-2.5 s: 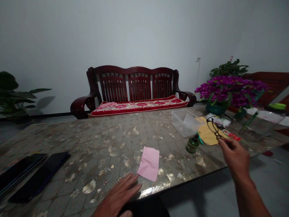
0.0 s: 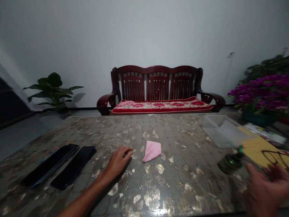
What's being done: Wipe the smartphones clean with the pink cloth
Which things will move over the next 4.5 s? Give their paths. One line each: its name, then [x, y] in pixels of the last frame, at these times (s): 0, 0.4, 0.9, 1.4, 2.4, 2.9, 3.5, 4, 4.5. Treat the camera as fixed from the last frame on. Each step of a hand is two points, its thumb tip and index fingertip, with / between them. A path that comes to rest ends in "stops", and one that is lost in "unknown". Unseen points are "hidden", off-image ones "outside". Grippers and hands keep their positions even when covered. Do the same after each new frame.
pink cloth: [152, 151] [151, 151] [154, 141] [149, 154] [147, 148] [154, 148] [152, 148] [156, 153] [154, 152]
green spray bottle: [230, 163] [230, 163] [231, 163] [197, 155] [175, 152] [173, 153] [172, 153] [171, 152] [172, 148]
left hand: [130, 152]/[132, 152] [145, 147]/[143, 147] [151, 138]/[148, 136] [145, 148]/[147, 142] [145, 140]/[145, 139] [148, 141]/[151, 138] [148, 143]/[150, 142] [152, 146]/[154, 144] [150, 146]/[152, 143]
right hand: [246, 164]/[283, 162] [251, 162]/[282, 161] [226, 152]/[244, 149] [194, 149]/[192, 140] [171, 155]/[173, 137] [169, 151]/[169, 140] [177, 141]/[170, 147] [176, 141]/[173, 145] [178, 133]/[174, 137]

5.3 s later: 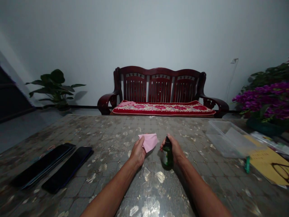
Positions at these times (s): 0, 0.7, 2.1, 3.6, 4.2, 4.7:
green spray bottle: [167, 154] [162, 152] [161, 152] [161, 153] [162, 156] [162, 153]
left hand: [145, 136]/[148, 134] [144, 138]/[146, 135] [142, 138]/[144, 134] [141, 138]/[144, 135] [140, 138]/[144, 135] [139, 138]/[142, 133]
right hand: [168, 133]/[164, 144] [160, 135]/[159, 143] [160, 139]/[160, 142] [169, 132]/[161, 144] [163, 138]/[160, 145] [159, 139]/[161, 144]

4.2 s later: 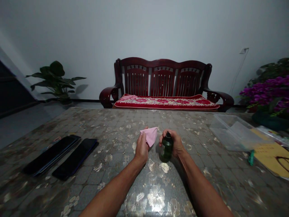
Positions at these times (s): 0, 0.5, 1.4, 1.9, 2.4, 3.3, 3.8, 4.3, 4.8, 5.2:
right hand: [168, 131]/[165, 137] [163, 132]/[165, 136] [166, 130]/[163, 135] [166, 133]/[164, 134] [167, 131]/[164, 133] [167, 133]/[163, 136] [164, 133]/[164, 136] stops

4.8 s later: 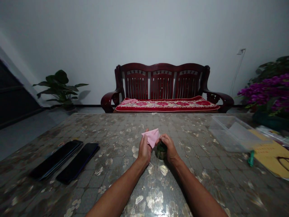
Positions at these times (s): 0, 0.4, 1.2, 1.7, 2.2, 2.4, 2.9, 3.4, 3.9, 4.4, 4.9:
right hand: [162, 137]/[160, 141] [162, 137]/[159, 141] [159, 137]/[160, 141] [159, 135]/[161, 140] [160, 136]/[161, 140] [160, 136]/[161, 139] [160, 136]/[160, 141] [159, 137]/[159, 141] stops

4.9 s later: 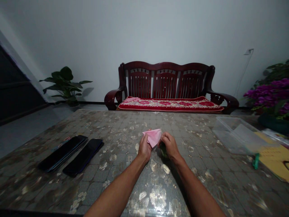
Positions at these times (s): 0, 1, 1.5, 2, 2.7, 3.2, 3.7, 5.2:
pink cloth: [154, 137] [154, 142] [150, 138] [151, 146] [155, 143] stops
green spray bottle: [163, 149] [221, 152] stops
black smartphone with purple edge: [84, 156] [84, 156] [84, 156] [84, 156] [87, 154] [92, 150] [107, 139] [108, 138]
stack of dark smartphones: [64, 153] [64, 153] [64, 153] [64, 153] [64, 153] [64, 153] [64, 153] [96, 135]
left hand: [148, 132]/[150, 130] [149, 133]/[148, 133] [141, 135]/[143, 136] [144, 141]/[147, 142] [92, 162]/[84, 148] [93, 156]/[88, 146] [106, 143]/[98, 134] [96, 135]/[93, 131]
right hand: [160, 137]/[161, 141] [232, 141]/[224, 141] [176, 143]/[177, 136] [150, 145]/[149, 142] [154, 142]/[154, 140] stops

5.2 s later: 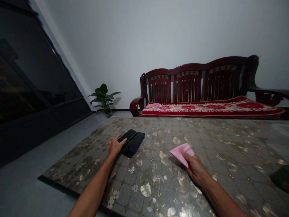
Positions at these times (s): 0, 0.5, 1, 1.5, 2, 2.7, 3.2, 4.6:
pink cloth: [182, 153] [182, 153] [181, 153] [181, 153] [186, 150] [200, 146] [199, 144] [201, 141]
black smartphone with purple edge: [134, 143] [134, 143] [136, 141] [135, 141] [147, 139] [172, 145] [175, 144] [187, 154]
left hand: [125, 139]/[123, 135] [138, 146]/[133, 141] [138, 146]/[132, 139] [140, 146]/[131, 138] [149, 139]/[149, 140] [164, 139]/[177, 142] [171, 137]/[182, 140] [181, 149]/[182, 146]
right hand: [180, 152]/[180, 151] [180, 152]/[180, 150] [180, 152]/[179, 150] [180, 151]/[179, 150] [184, 147]/[185, 147] [198, 144]/[199, 141] [198, 140]/[199, 140] [201, 138]/[200, 139]

